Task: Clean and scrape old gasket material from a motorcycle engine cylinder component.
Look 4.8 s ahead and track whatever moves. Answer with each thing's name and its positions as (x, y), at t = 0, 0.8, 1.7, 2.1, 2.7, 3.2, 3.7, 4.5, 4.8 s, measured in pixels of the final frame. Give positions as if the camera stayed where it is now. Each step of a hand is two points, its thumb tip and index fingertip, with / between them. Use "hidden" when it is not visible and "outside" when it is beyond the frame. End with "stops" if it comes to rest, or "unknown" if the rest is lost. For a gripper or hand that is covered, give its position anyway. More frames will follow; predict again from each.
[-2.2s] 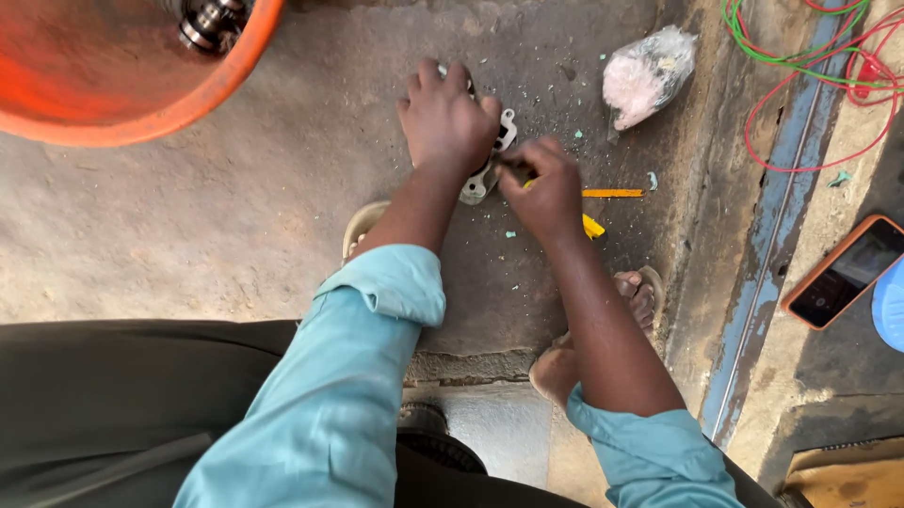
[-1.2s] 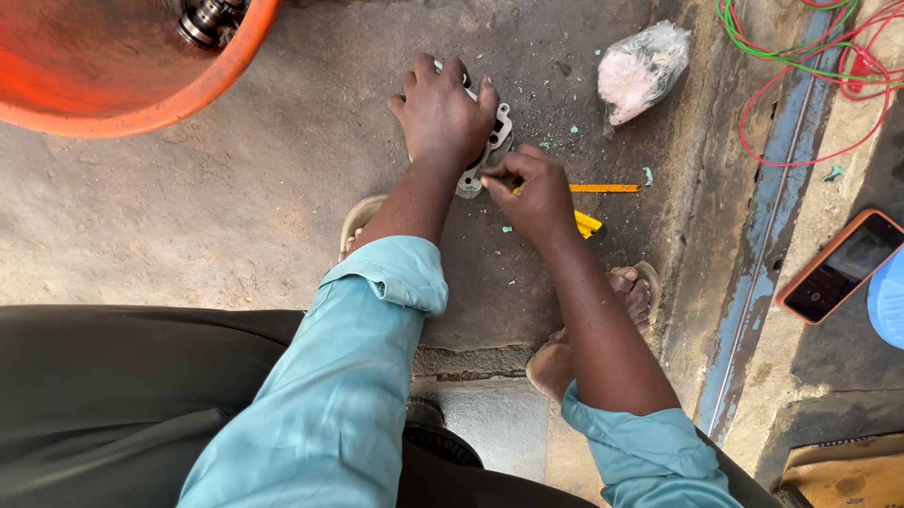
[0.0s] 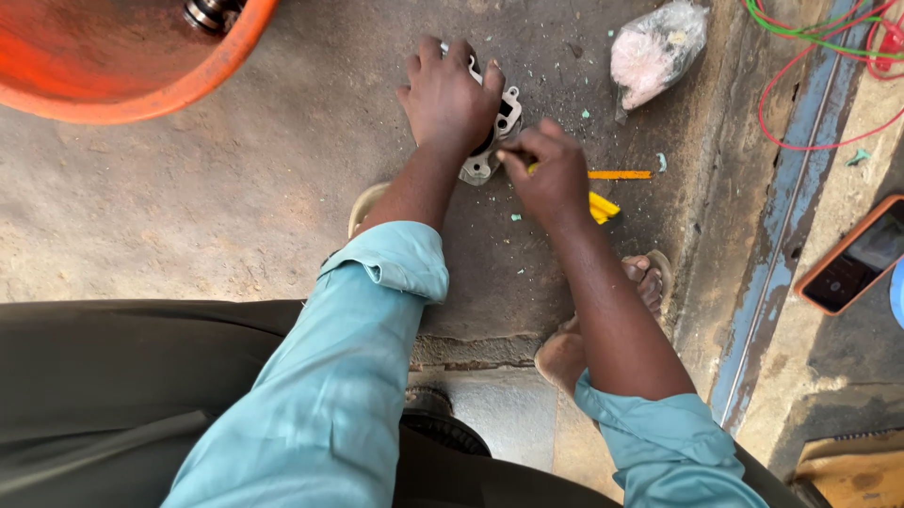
grey metal engine cylinder: (477, 119) (480, 137) (491, 134) stops
yellow utility knife: (568, 188) (574, 203) (555, 228) (554, 227) (550, 228) (573, 211) hidden hidden hidden
left hand: (492, 69)/(465, 60) (495, 78)/(467, 78) (500, 75)/(476, 78) (499, 77)/(476, 77) (498, 75)/(476, 78) (487, 76)/(444, 92) (531, 85)/(503, 56) (507, 87)/(480, 94) (506, 84)/(481, 91)
right hand: (505, 158)/(510, 150) (530, 148)/(537, 133) (515, 173)/(524, 173) (512, 173)/(520, 173) (502, 183)/(511, 177) (523, 169)/(534, 161) (512, 171)/(527, 170) stops

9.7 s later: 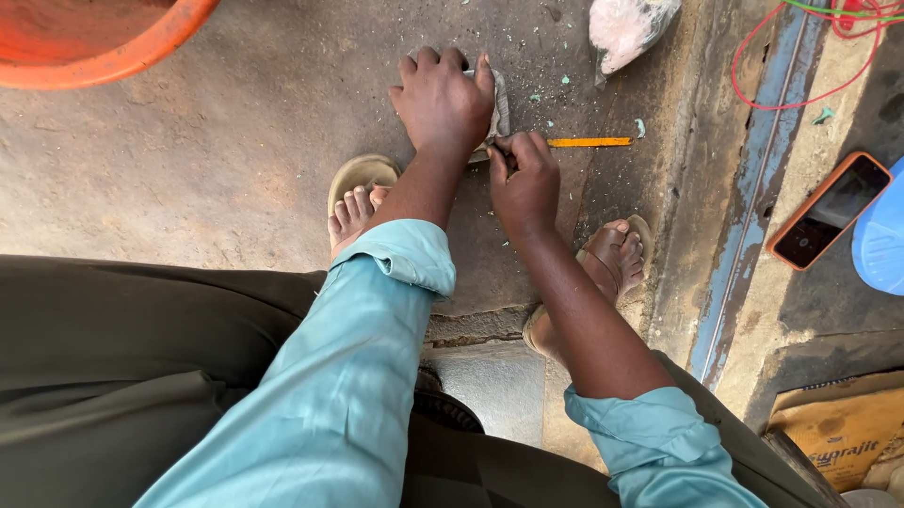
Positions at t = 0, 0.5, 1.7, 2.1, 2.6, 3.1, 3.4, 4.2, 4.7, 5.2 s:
yellow utility knife: hidden hidden (533, 188) (548, 197) (544, 186) (547, 177) (542, 163) (524, 151) (526, 147) hidden
left hand: (481, 60)/(456, 69) (482, 57)/(457, 67) (479, 57)/(454, 64) (480, 57)/(456, 66) (479, 69)/(469, 68) (465, 72)/(438, 74) (452, 71)/(430, 69) stops
right hand: (494, 152)/(500, 148) (489, 154)/(498, 152) (503, 146)/(514, 144) (524, 131)/(535, 125) (525, 111)/(527, 106) (515, 125)/(524, 88) (506, 125)/(513, 86) (500, 112)/(503, 94) stops

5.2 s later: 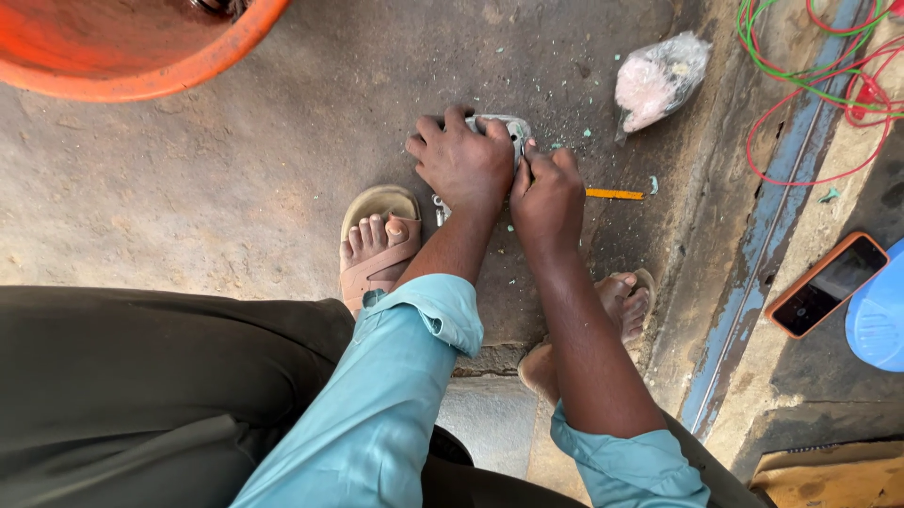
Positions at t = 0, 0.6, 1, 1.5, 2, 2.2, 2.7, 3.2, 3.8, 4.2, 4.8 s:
grey metal engine cylinder: (489, 157) (488, 156) (489, 157) (488, 156) (488, 154) (490, 153) (491, 154) (501, 190) (493, 156) (470, 138) (476, 144)
yellow utility knife: hidden hidden hidden hidden hidden hidden hidden hidden (554, 239) (543, 219) (547, 218)
left hand: (483, 126)/(465, 115) (484, 127)/(462, 114) (485, 124)/(464, 115) (482, 122)/(463, 113) (482, 121)/(464, 111) (486, 121)/(464, 110) (488, 123)/(456, 106) (490, 166)/(472, 157) (491, 122)/(457, 106) (470, 109)/(447, 98) (474, 113)/(455, 106)
right hand: (524, 160)/(527, 148) (522, 158)/(528, 150) (524, 159)/(528, 149) (522, 157)/(528, 146) (524, 153)/(528, 149) (524, 157)/(530, 149) (527, 156)/(529, 158) (525, 185)/(527, 181) (520, 167)/(524, 166) (507, 143)/(508, 143) (509, 147)/(515, 140)

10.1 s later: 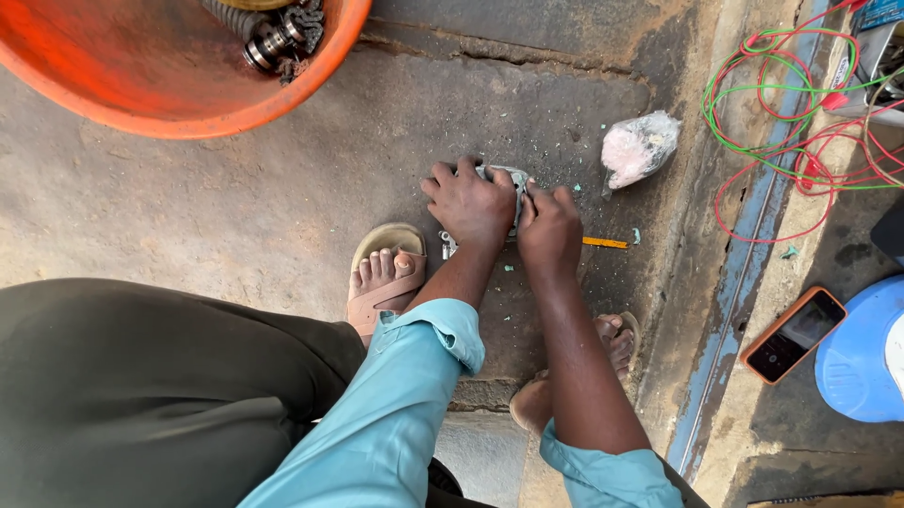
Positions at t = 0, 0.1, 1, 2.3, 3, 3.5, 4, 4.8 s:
yellow utility knife: hidden hidden hidden (557, 255) (591, 242) (615, 220) (614, 227) (597, 237)
right hand: (525, 200)/(530, 183) (523, 200)/(527, 183) (522, 199)/(526, 182) (538, 198)/(550, 179) (546, 192)/(551, 186) (543, 195)/(539, 195) (544, 198)/(539, 200) (539, 183)/(539, 170)

